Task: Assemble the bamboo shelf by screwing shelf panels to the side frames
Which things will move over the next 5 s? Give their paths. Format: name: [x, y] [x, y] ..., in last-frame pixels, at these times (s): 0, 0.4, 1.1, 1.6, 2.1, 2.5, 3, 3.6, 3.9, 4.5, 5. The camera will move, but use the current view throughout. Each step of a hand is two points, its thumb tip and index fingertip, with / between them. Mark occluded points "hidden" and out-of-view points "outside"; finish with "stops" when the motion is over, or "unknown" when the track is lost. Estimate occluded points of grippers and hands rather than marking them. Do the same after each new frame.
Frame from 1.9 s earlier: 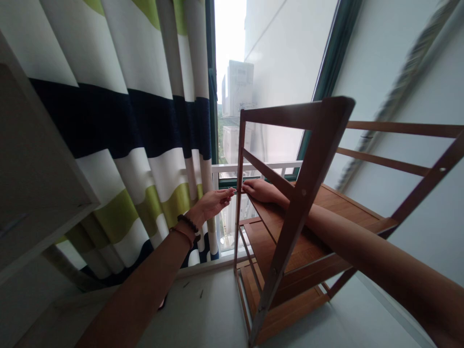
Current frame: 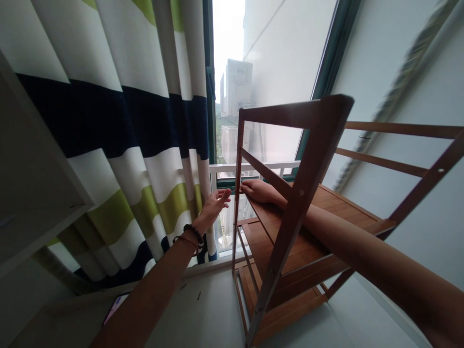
L-shaped metal hex key: [232, 191] [233, 191] [232, 188] [231, 194] [216, 202] [216, 281] outside outside outside outside outside
small metal screw: [199, 295] [199, 295] [199, 295] [199, 295] [199, 295] [199, 295] [199, 295] [199, 295] [199, 295] [195, 292] [211, 338]
left hand: [232, 189]/[231, 193] [235, 190]/[234, 194] [235, 190]/[231, 190] [231, 185]/[231, 186] [211, 189]/[215, 190] [219, 283]/[221, 286] outside outside [207, 321]/[202, 310] [201, 296]/[200, 298] outside
right hand: [238, 187]/[239, 193] [238, 188]/[238, 193] [239, 187]/[241, 191] [251, 201]/[249, 192] [255, 202]/[250, 197] [292, 234]/[292, 239] outside outside outside outside outside

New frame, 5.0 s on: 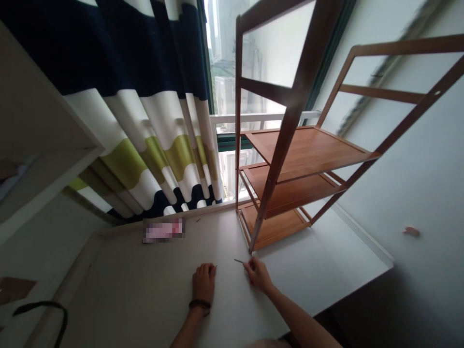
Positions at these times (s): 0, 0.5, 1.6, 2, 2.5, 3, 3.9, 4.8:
three-tier bamboo shelf: [294, 171] [294, 171] [294, 171] [294, 171] [294, 171] [294, 171] [294, 171] [273, 176]
L-shaped metal hex key: [239, 261] [243, 265] [241, 265] [225, 261] [244, 266] [244, 265] [240, 261] hidden
small metal screw: [221, 247] [243, 280] [231, 275] [222, 265] [217, 267] [218, 266] hidden hidden
left hand: [215, 268]/[215, 270] [241, 280]/[240, 280] [200, 271]/[197, 262] [184, 261]/[180, 255] [169, 250]/[167, 237] [181, 268]/[178, 258] [248, 265]/[247, 259] [246, 243]/[243, 241]
right hand: [245, 264]/[249, 270] [244, 275]/[245, 280] [234, 270]/[234, 274] [226, 263]/[225, 267] [223, 267]/[224, 272] [224, 265]/[224, 269] [265, 260]/[265, 265] unknown

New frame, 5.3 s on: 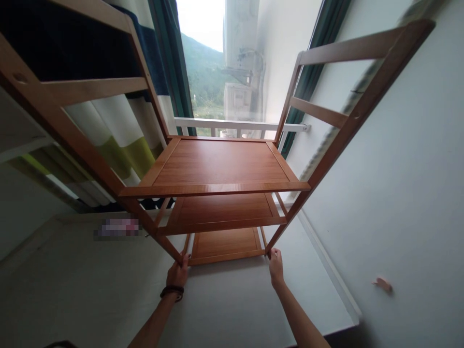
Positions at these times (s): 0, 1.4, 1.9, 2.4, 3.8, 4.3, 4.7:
three-tier bamboo shelf: [221, 189] [210, 190] [213, 191] [206, 192] stops
L-shaped metal hex key: hidden hidden [180, 277] hidden [197, 291] [248, 292] [275, 265]

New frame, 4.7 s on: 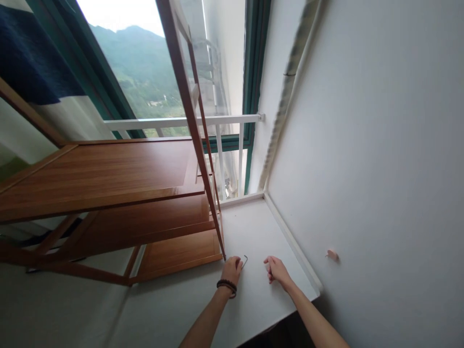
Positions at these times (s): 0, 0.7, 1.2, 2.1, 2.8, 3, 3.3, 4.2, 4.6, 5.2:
small metal screw: hidden hidden [221, 196] [212, 190] stops
left hand: [241, 264]/[243, 264] [204, 236]/[210, 228] [193, 193]/[201, 176] [197, 199]/[206, 186] [197, 198]/[207, 188] [197, 199]/[207, 186] [197, 199]/[206, 185] [163, 190]/[195, 208] [185, 184]/[193, 210] [191, 189]/[199, 199]
right hand: [268, 258]/[265, 264] [243, 220]/[236, 215] [228, 189]/[226, 188] [218, 196]/[213, 188] [217, 195]/[217, 191] stops

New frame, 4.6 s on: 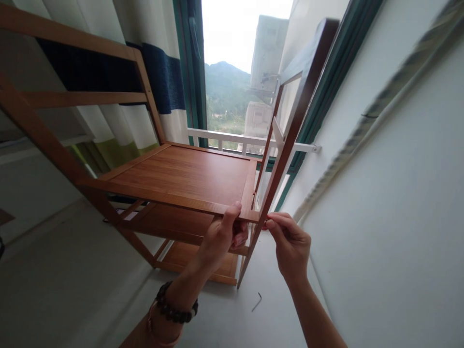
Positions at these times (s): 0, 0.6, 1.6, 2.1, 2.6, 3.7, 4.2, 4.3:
L-shaped metal hex key: [258, 302] [258, 302] [258, 302] [258, 302] [256, 306] [287, 271] [279, 231] [276, 228]
left hand: [242, 204]/[241, 232] [244, 209]/[247, 222] [243, 203]/[265, 214] [246, 205]/[269, 220] [244, 204]/[264, 224] [248, 207]/[261, 219] [243, 204]/[261, 221] [243, 204]/[260, 223]
right hand: [268, 225]/[268, 219] [266, 224]/[269, 221] [279, 241]/[272, 221] [284, 246]/[279, 233] [261, 293]/[265, 293] [293, 257]/[287, 246] [281, 228]/[280, 227] [282, 229]/[278, 224]

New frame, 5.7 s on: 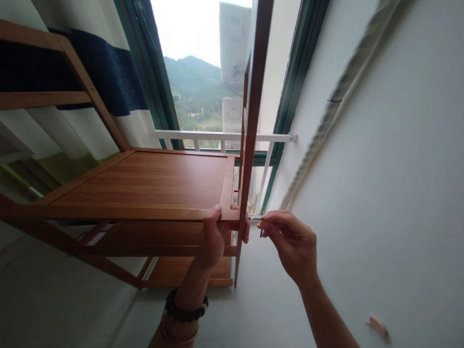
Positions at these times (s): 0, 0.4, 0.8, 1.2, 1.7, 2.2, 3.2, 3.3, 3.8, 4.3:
L-shaped metal hex key: [260, 225] [258, 225] [258, 223] [258, 226] [258, 225] [259, 233] [260, 234] [256, 221] [253, 215] [256, 211]
right hand: [264, 228]/[263, 222] [263, 226]/[261, 221] [263, 226]/[260, 221] [263, 226]/[259, 221] [264, 226]/[259, 222] [258, 223]/[261, 218] [260, 238]/[252, 215] [260, 229]/[249, 219] [254, 203]/[251, 197] [257, 217]/[253, 202]

